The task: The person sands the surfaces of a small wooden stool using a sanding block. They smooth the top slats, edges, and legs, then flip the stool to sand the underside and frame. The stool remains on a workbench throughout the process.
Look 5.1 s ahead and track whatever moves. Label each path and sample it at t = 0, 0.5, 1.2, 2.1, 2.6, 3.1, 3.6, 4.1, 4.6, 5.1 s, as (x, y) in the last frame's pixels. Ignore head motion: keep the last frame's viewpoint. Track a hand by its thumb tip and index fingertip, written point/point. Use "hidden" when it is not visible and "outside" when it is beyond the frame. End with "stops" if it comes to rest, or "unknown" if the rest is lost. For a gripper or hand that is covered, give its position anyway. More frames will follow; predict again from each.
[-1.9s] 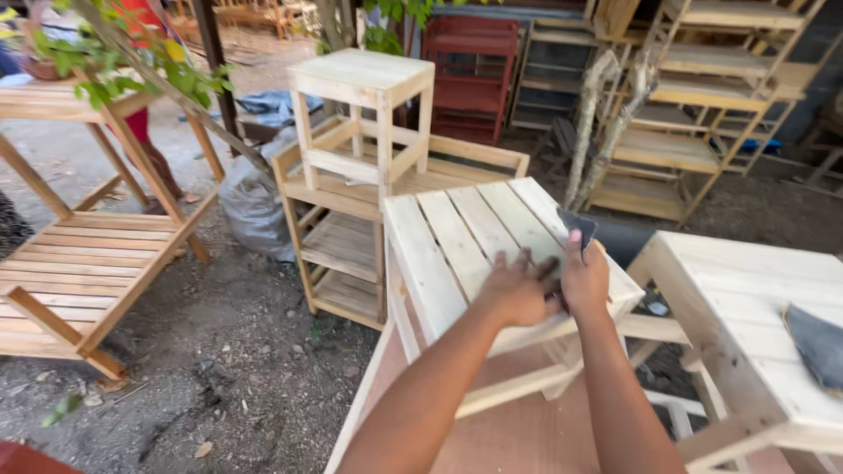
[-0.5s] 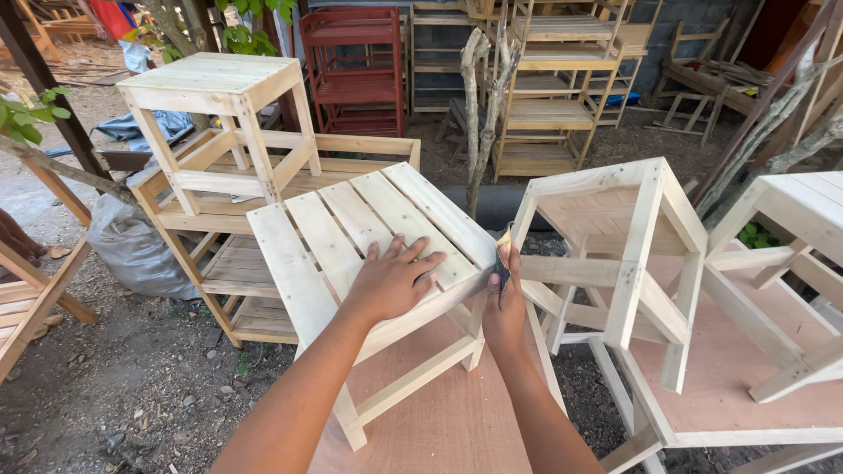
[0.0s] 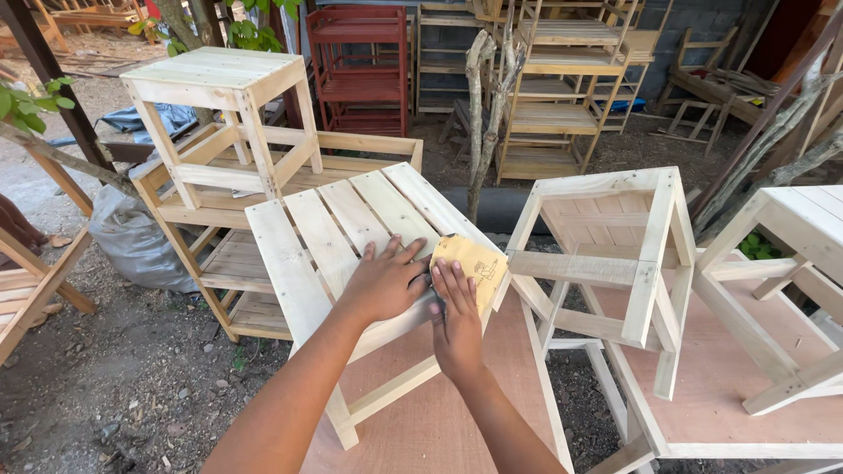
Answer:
black and yellow sandpaper: (468, 267) (502, 249) (495, 244) (484, 235) (485, 239) (490, 245) (481, 254) (469, 263) (471, 259) (492, 251)
left hand: (425, 280)/(429, 260) (428, 282)/(437, 259) (419, 279)/(431, 256) (418, 281)/(427, 257) (414, 283)/(426, 259) (411, 285)/(423, 261) stops
right hand: (435, 300)/(435, 266) (515, 238)/(493, 248) (485, 218)/(488, 244) (479, 236)/(479, 248) (475, 249)/(477, 230) (488, 260)/(483, 277) (462, 269)/(483, 251) (456, 277)/(461, 251) (462, 278)/(458, 257) (476, 273)/(482, 251)

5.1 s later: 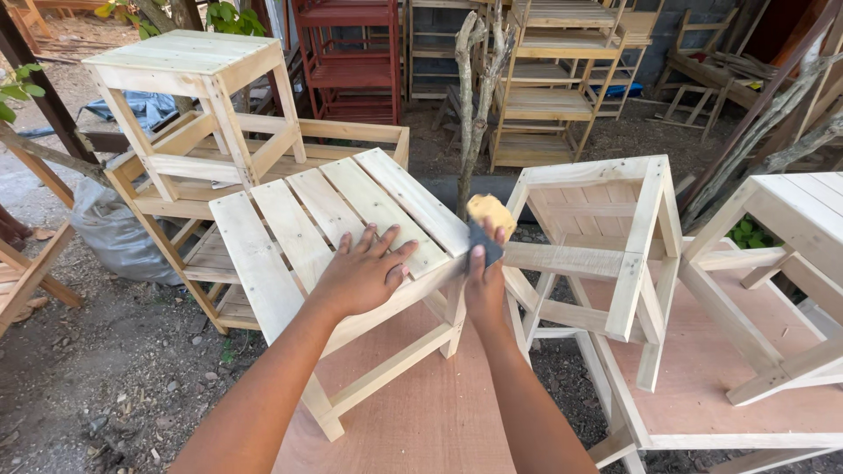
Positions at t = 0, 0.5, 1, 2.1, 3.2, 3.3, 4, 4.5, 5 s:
black and yellow sandpaper: (489, 228) (469, 260) (459, 264) (483, 246) (461, 269) (477, 250) (456, 254) (470, 239) (480, 244)
left hand: (403, 270)/(414, 243) (433, 234)/(422, 233) (441, 239)/(442, 214) (435, 247)/(437, 223) stops
right hand: (473, 251)/(478, 228) (438, 282)/(455, 252) (446, 270)/(469, 245) (461, 257)/(469, 245) (447, 281)/(470, 258) (457, 272)/(465, 252) (444, 269)/(448, 244) (454, 252)/(455, 236) (472, 259)/(462, 274)

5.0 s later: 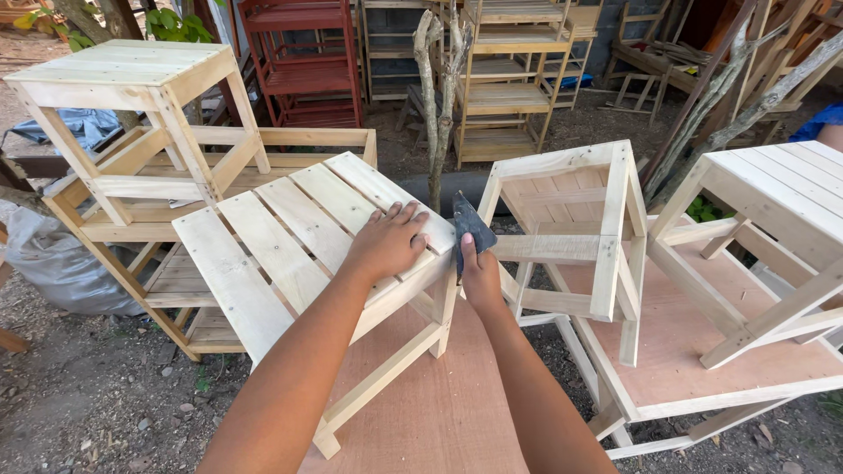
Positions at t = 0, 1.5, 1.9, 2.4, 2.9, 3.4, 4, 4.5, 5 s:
black and yellow sandpaper: (470, 228) (463, 228) (470, 228) (461, 230) (466, 251) (456, 218) (440, 219) (443, 241) (433, 252)
left hand: (428, 234)/(428, 210) (432, 240)/(431, 215) (431, 241)/(430, 216) (430, 241)/(429, 214) (431, 241)/(430, 214) (431, 239)/(430, 214) (404, 214)/(410, 185) (398, 217)/(408, 206) (385, 209)/(400, 192)
right hand: (464, 244)/(454, 261) (459, 231)/(463, 218) (463, 235)/(457, 248) (460, 245)/(460, 230) (471, 263)/(466, 244) (440, 214)/(452, 232) (435, 228)/(446, 240) (423, 260)/(421, 239) (420, 271)/(428, 237)

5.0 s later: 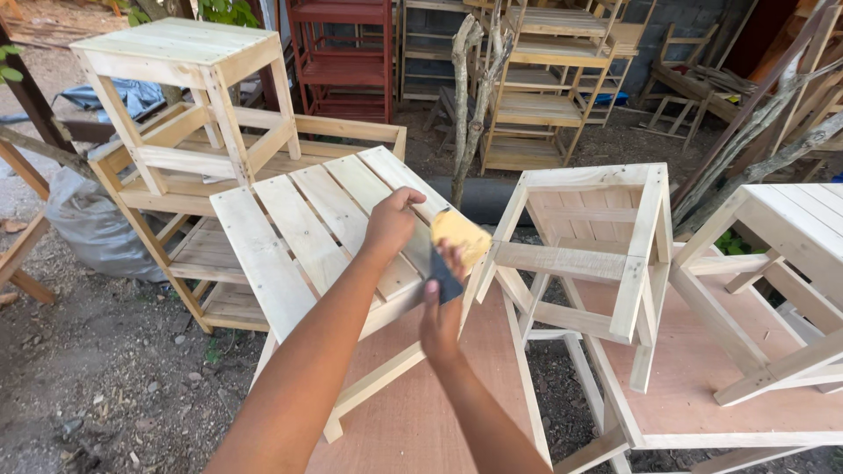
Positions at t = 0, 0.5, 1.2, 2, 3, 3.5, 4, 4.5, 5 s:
small slatted wooden stool: (352, 250) (352, 254) (357, 249) (357, 249) (349, 256) (361, 254) (362, 270) stops
black and yellow sandpaper: (456, 252) (435, 264) (470, 254) (442, 276) (476, 263) (488, 236) (488, 258) (476, 252) (494, 240)
left hand: (413, 204)/(429, 189) (420, 214)/(435, 196) (407, 245)/(419, 224) (410, 245)/(421, 225) (396, 245)/(405, 223) (383, 261)/(373, 231) (446, 258)/(443, 228) (455, 253)/(458, 226) (453, 260)/(455, 232)
right hand: (441, 268)/(451, 236) (422, 283)/(425, 249) (458, 271)/(475, 243) (428, 298)/(441, 265) (450, 258)/(443, 256) (436, 242)/(494, 221) (478, 257)/(456, 252) (459, 256)/(465, 235) (484, 239)/(461, 241)

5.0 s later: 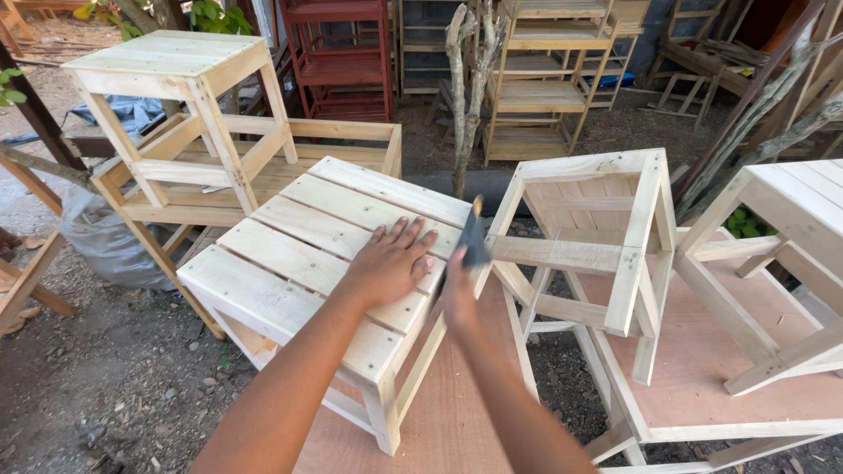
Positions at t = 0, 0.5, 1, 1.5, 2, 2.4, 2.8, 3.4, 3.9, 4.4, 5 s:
black and yellow sandpaper: (473, 237) (467, 255) (473, 245) (465, 262) (465, 259) (469, 259) (467, 267) (445, 323) (482, 235) (452, 342) (483, 364)
left hand: (431, 260)/(434, 230) (427, 263)/(433, 232) (428, 261)/(433, 231) (427, 262)/(433, 232) (428, 262)/(433, 232) (427, 262)/(433, 232) (428, 261)/(432, 233) (429, 264)/(434, 234) (431, 263)/(434, 234) (442, 274)/(438, 244) (479, 351)/(475, 330)
right hand: (460, 238)/(442, 240) (460, 248)/(440, 251) (467, 229)/(450, 233) (465, 254)/(450, 247) (468, 247)/(453, 241) (471, 243)/(464, 236) (472, 245)/(468, 234) (431, 334)/(432, 315) (474, 216)/(487, 195) (470, 322)/(462, 325) (557, 273)/(511, 290)

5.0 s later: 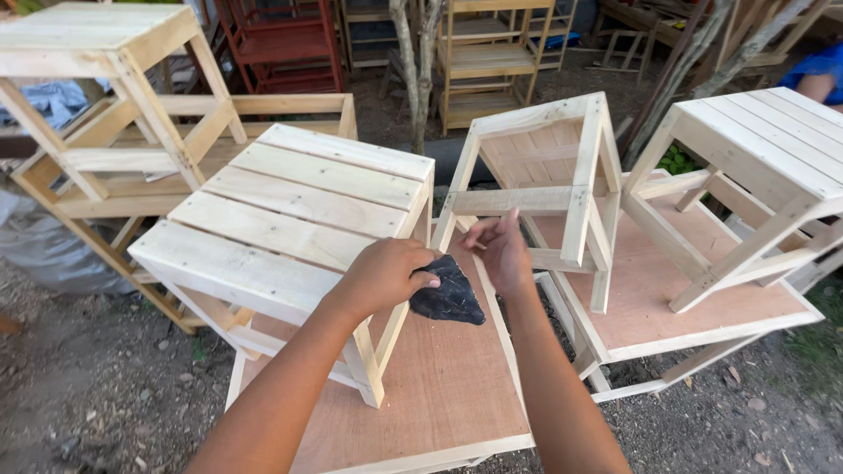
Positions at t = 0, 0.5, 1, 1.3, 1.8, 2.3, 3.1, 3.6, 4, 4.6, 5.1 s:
small slatted wooden stool: (296, 237) (344, 217) (360, 221) (377, 220) (354, 232) (356, 242) (363, 225) stops
black and yellow sandpaper: (445, 292) (468, 222) (356, 231) (336, 231) (172, 194) (312, 187) (386, 154) (374, 118) (381, 127) (377, 122) (385, 142)
left hand: (440, 281)/(435, 264) (449, 240)/(432, 251) (326, 231)/(323, 255) (301, 226)/(295, 245) (162, 233)/(127, 217) (384, 189)/(371, 163) (442, 148)/(434, 139) (433, 142)/(426, 137) (439, 143)/(436, 121) (436, 142)/(430, 128) (442, 150)/(439, 127)
right hand: (506, 207)/(467, 228) (458, 140)/(426, 152) (452, 198)/(435, 216) (474, 233)/(448, 244) (468, 217)/(439, 243) (460, 171)/(431, 210) (456, 135)/(412, 150) (455, 131)/(414, 146) (452, 137)/(414, 160) (459, 136)/(418, 145) (463, 134)/(417, 143)

